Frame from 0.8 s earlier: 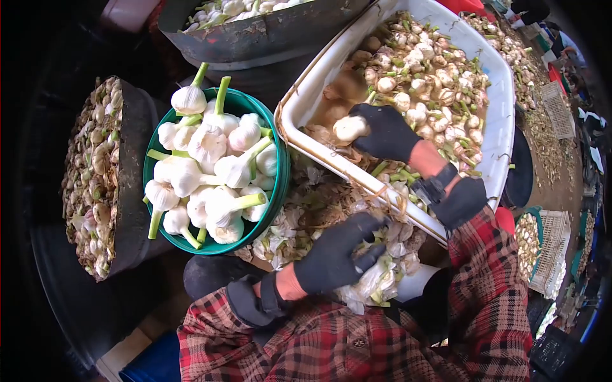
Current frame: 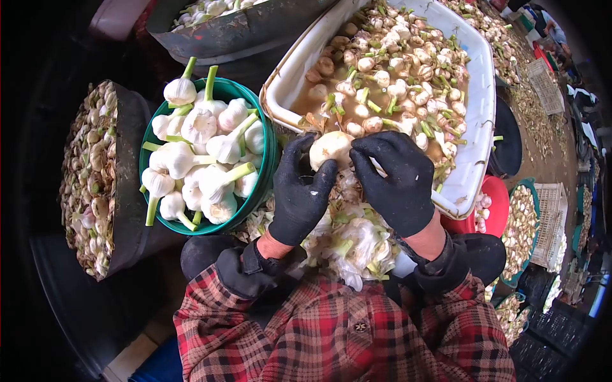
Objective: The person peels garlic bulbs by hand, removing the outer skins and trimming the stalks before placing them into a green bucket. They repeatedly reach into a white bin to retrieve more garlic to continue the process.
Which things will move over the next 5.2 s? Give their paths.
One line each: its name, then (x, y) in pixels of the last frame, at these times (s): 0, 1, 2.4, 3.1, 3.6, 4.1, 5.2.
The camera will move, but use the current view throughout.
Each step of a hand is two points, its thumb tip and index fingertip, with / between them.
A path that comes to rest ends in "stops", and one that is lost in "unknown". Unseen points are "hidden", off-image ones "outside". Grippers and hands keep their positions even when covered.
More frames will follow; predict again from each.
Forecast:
large garlic bulb with green stalk: (331, 150) (348, 170) (361, 192) (352, 183) (323, 165) (346, 194) hidden
left hand: (333, 165)/(316, 136) (338, 167)/(345, 142) (365, 213)/(356, 179) (360, 196)/(356, 159) (312, 150)/(339, 148) (354, 204)/(358, 176) (359, 191)/(368, 193)
right hand: (363, 155)/(364, 149) (409, 161)/(409, 154) (375, 179)/(378, 174) (384, 167)/(387, 165) (354, 244)/(356, 224) (351, 209)/(349, 168) (338, 110)/(332, 104)

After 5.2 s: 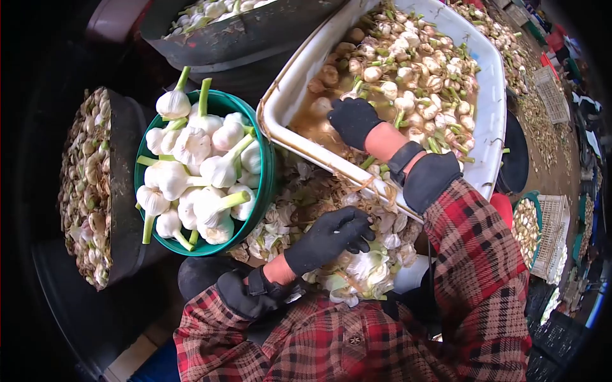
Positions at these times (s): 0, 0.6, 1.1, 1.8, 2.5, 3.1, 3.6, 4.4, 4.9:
small pinkish garlic bulb with green stalk: hidden (383, 147) (380, 146) (338, 186) (346, 201) (358, 210) (362, 220) (362, 222) (355, 226)
left hand: (361, 222)/(370, 221) (351, 199)/(369, 201) (349, 200)/(369, 196) (339, 199)/(324, 170) (340, 207)/(347, 175) (356, 224)/(362, 216) (365, 243)/(369, 211) (362, 238)/(360, 186) (360, 236)/(365, 191)
right hand: (342, 126)/(335, 119) (394, 146)/(390, 138) (393, 152)/(389, 140) (366, 198)/(369, 193) (410, 192)/(410, 183) (380, 214)/(382, 211) (378, 218)/(383, 212) (387, 206)/(390, 207) (410, 204)/(415, 204)

